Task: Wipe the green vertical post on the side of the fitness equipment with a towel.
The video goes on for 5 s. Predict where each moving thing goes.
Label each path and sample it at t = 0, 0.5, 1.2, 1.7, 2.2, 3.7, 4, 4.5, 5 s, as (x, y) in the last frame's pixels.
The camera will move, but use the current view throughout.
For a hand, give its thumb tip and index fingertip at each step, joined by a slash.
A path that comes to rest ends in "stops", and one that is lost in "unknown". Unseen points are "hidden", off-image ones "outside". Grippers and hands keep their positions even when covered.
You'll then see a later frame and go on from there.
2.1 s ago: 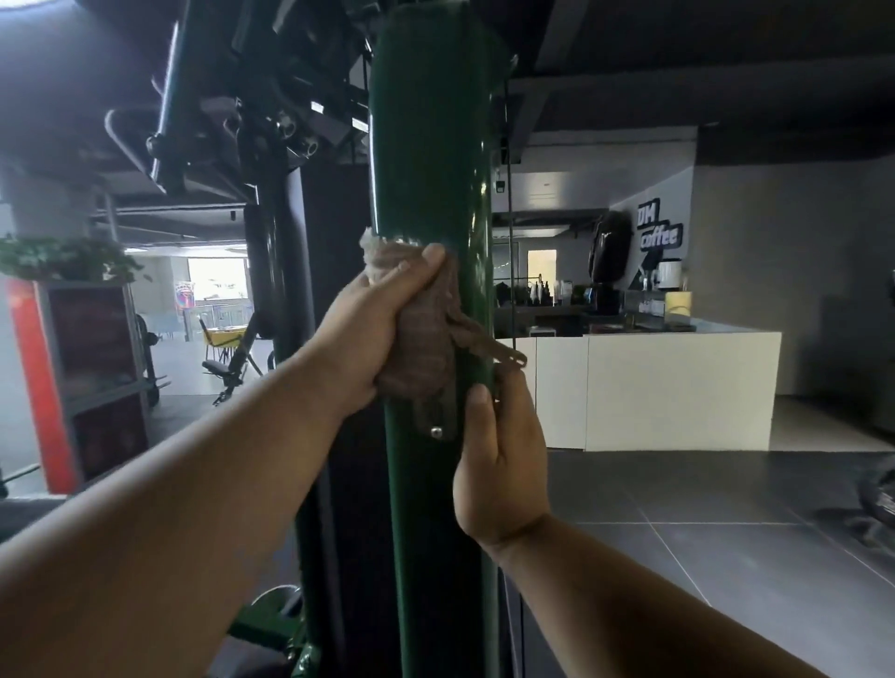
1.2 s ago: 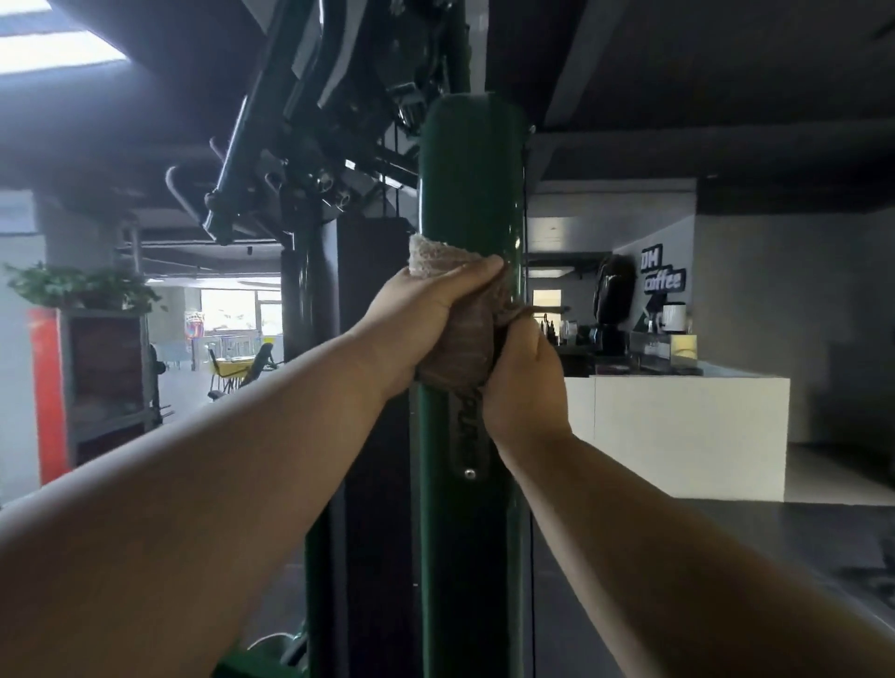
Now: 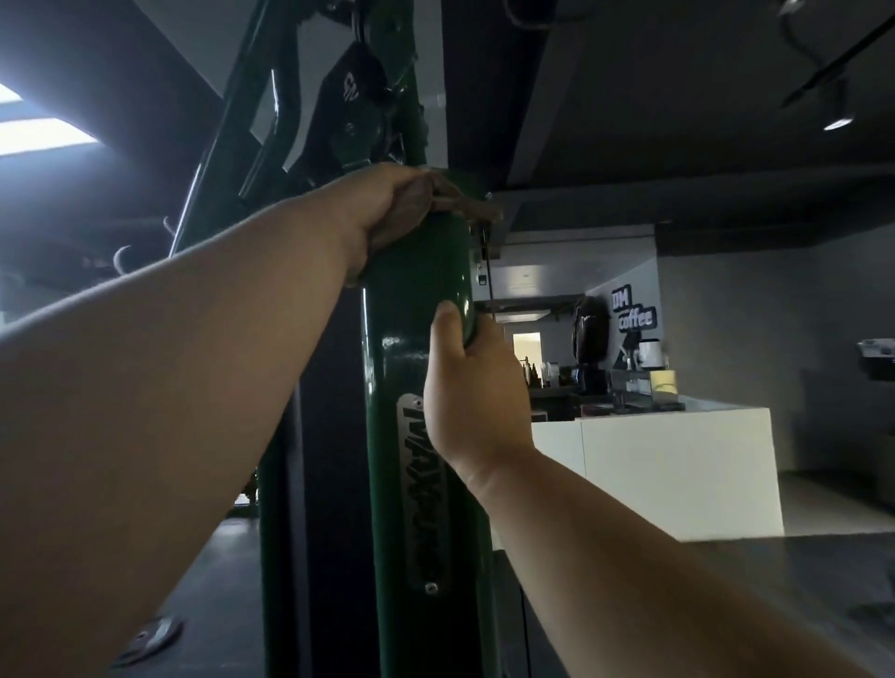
brown towel: (415, 204) (410, 217) (427, 325) (437, 245) (503, 449) (492, 538) (485, 545) (478, 469) outside
left hand: (438, 175)/(443, 209) (439, 182)/(452, 226) (468, 278)/(390, 273) (496, 374)/(477, 264) (528, 550)/(448, 527) (534, 617)/(524, 582) (523, 655)/(519, 625) outside/(478, 633) outside
right hand: (450, 298)/(433, 344) (449, 306)/(432, 347) (497, 312)/(443, 340) (527, 421)/(483, 434) (594, 535)/(548, 540) (524, 598)/(495, 617) (491, 562)/(472, 566) (459, 449)/(411, 482) outside

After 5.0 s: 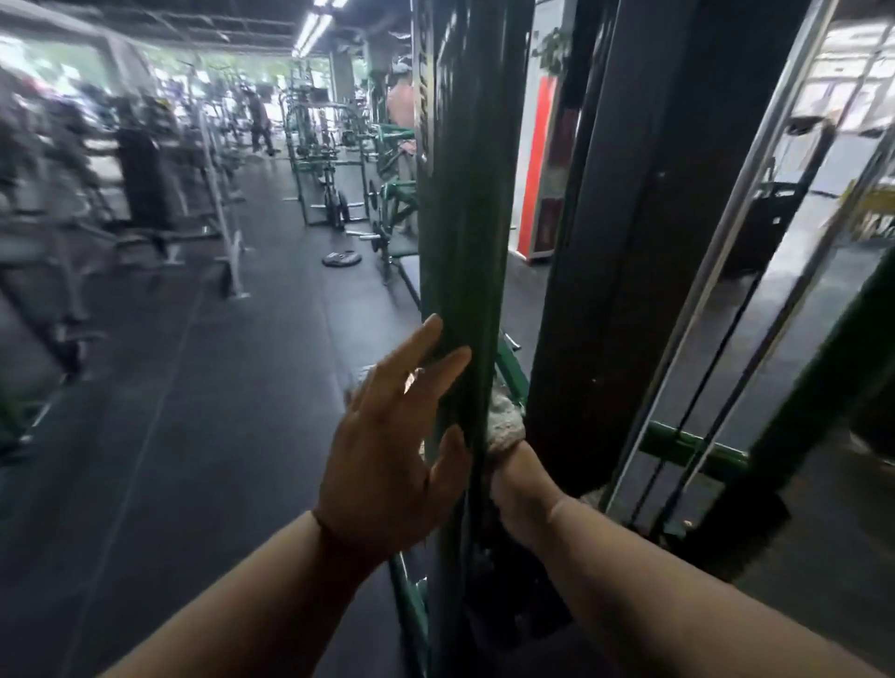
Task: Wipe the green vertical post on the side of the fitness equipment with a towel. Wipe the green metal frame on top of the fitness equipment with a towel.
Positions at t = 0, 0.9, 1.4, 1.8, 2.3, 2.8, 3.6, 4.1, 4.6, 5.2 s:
brown towel: (501, 424) (495, 454) (482, 533) (487, 455) (529, 509) (695, 555) (752, 530) outside outside outside
left hand: (454, 424)/(456, 347) (465, 501)/(447, 419) (471, 522)/(462, 457) (470, 524)/(445, 457) (489, 528)/(510, 487) (530, 504)/(521, 467) (684, 553)/(672, 542) (871, 505)/(844, 496) outside (856, 420)/(853, 412)
right hand: (468, 397)/(442, 391) (484, 419)/(433, 451) (476, 500)/(435, 541) (475, 447)/(438, 468) (523, 496)/(513, 514) (686, 534)/(679, 544) (752, 528)/(719, 523) outside outside outside

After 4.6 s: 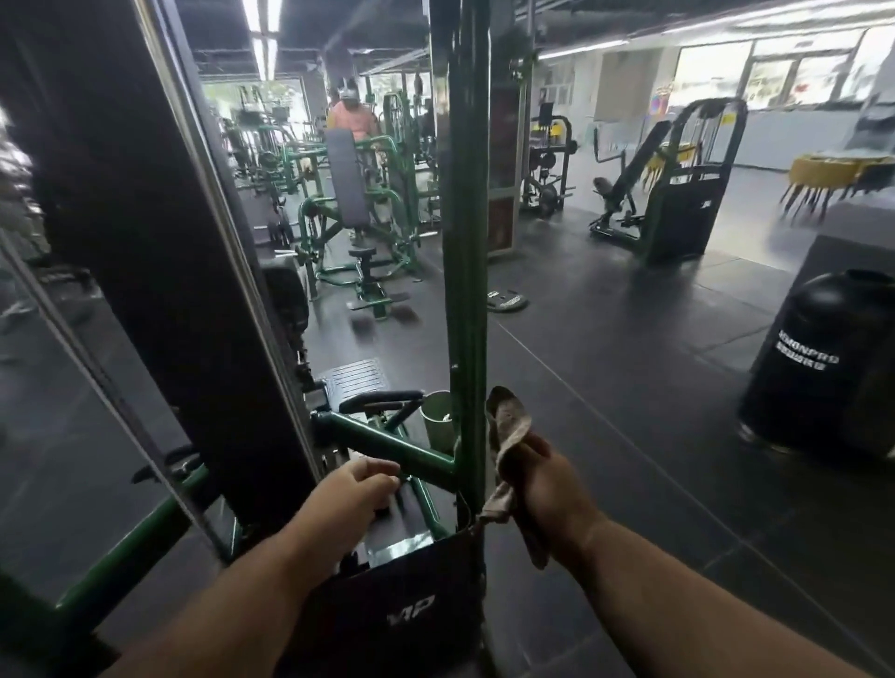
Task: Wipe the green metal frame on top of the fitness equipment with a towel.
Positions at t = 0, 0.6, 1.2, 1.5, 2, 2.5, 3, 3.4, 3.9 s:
brown towel: (506, 454) (499, 387) (493, 346) (483, 354) (475, 299) (488, 316) (472, 315) (491, 182) (486, 239)
left hand: (394, 485)/(401, 473) (434, 429)/(439, 421) (467, 402)/(466, 397) (469, 384)/(468, 379) (479, 336)/(464, 355) (484, 333)/(489, 314) (495, 338)/(486, 316) (468, 236)/(480, 241) (486, 251)/(482, 255)
right hand: (501, 442)/(490, 448) (501, 365)/(513, 372) (494, 323)/(486, 328) (480, 380)/(480, 374) (471, 298)/(456, 282) (498, 312)/(456, 311) (474, 331)/(443, 326) (494, 192)/(485, 126) (474, 270)/(489, 174)

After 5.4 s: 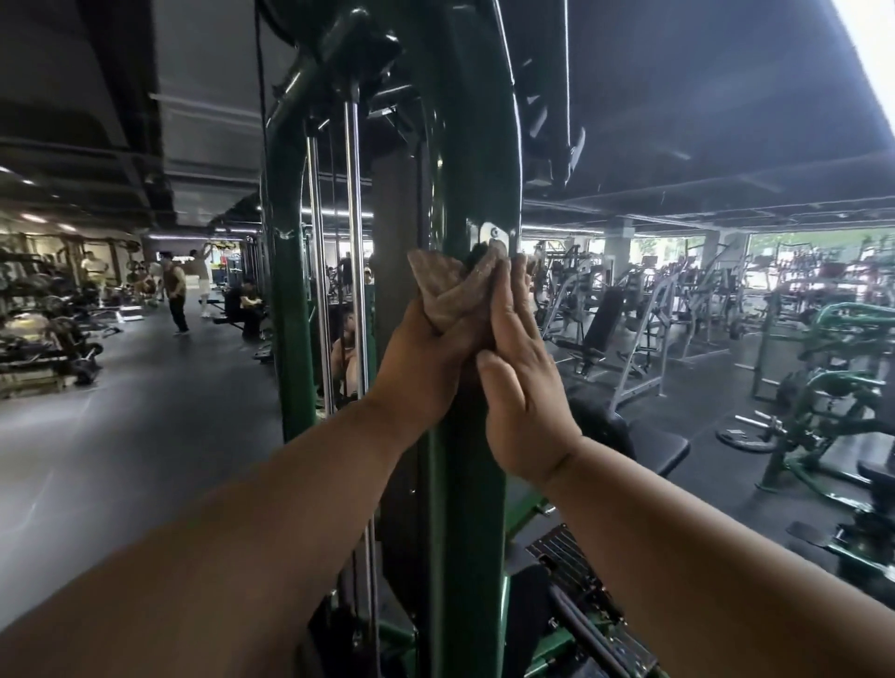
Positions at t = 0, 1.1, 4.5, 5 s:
brown towel: (456, 287) (444, 108) hidden (347, 73)
left hand: (495, 318)/(488, 291) (464, 116)/(497, 157) unknown
right hand: (486, 351)/(507, 267) (448, 187)/(493, 91) unknown

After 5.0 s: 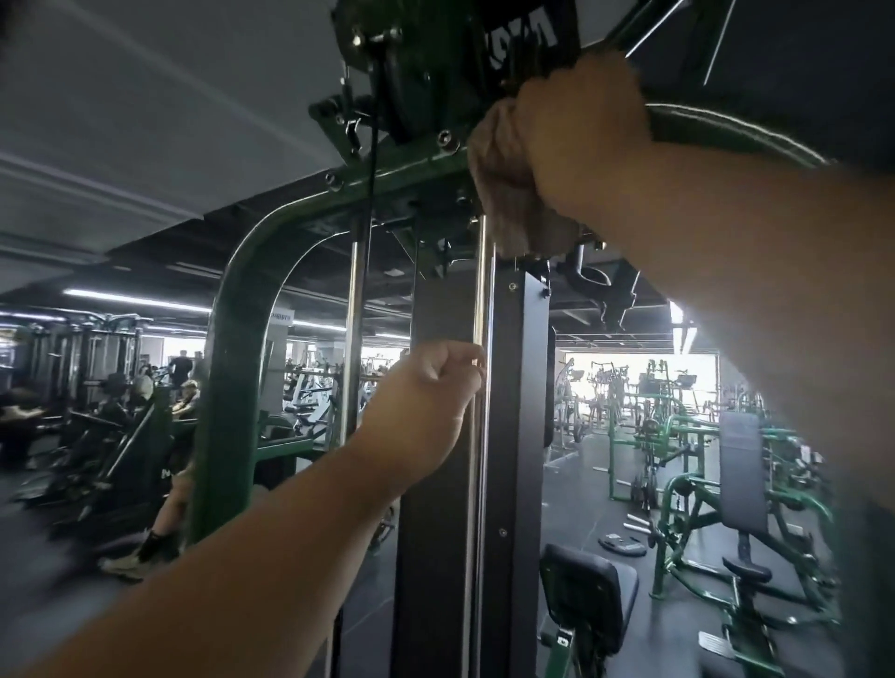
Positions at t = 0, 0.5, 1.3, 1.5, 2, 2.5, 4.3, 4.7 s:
brown towel: (508, 182) (488, 184) (482, 184) (468, 178) (461, 174) (440, 186) (518, 169) (509, 197)
left hand: (472, 369)/(491, 361) (422, 378)/(438, 350) (331, 205)/(346, 211) (342, 193)/(365, 171) (334, 194)/(379, 160) (371, 174)/(372, 172) (383, 159)/(363, 168) (384, 161)/(361, 171)
right hand: (553, 143)/(557, 130) (502, 158)/(509, 128) (503, 182)/(515, 129) (480, 177)/(507, 130) (465, 166)/(511, 128) (423, 141)/(489, 125) (470, 130)/(543, 138) (471, 174)/(537, 134)

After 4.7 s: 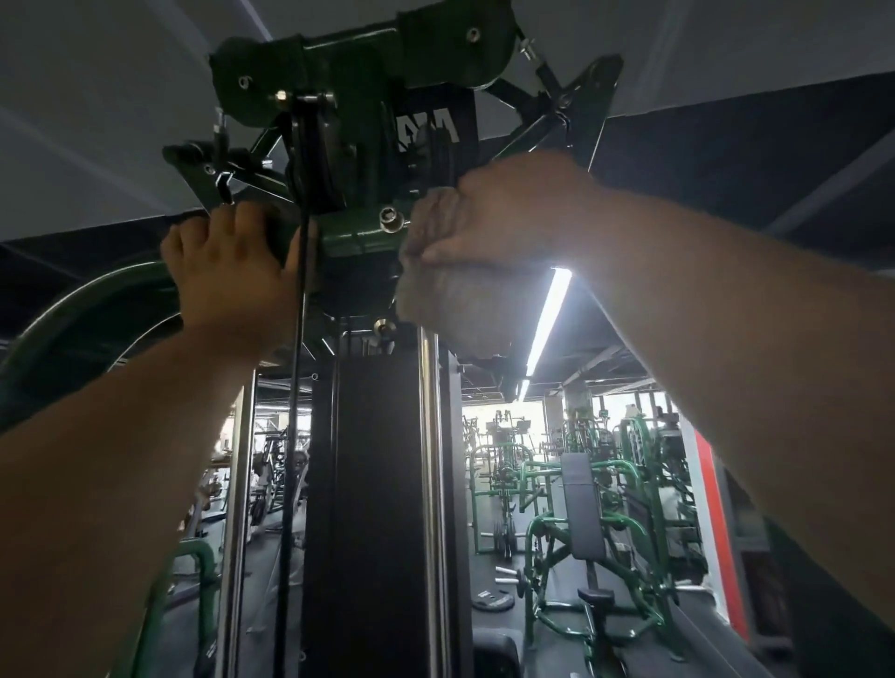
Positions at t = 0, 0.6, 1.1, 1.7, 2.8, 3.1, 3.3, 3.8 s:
brown towel: (454, 280) (498, 266) (525, 262) (548, 252) (473, 250) (462, 267) (501, 248) (582, 260)
left hand: (301, 226)/(260, 233) (266, 163)/(273, 201) (471, 221)/(442, 238) (444, 239)/(444, 233) (471, 225)/(449, 233) (453, 227)/(440, 224) (474, 221)/(447, 238) (502, 246)/(506, 198)
right hand: (417, 254)/(480, 221) (472, 251)/(529, 208) (501, 246)/(536, 246) (527, 240)/(526, 252) (501, 215)/(499, 194) (482, 237)/(473, 190) (546, 223)/(537, 199) (601, 258)/(614, 244)

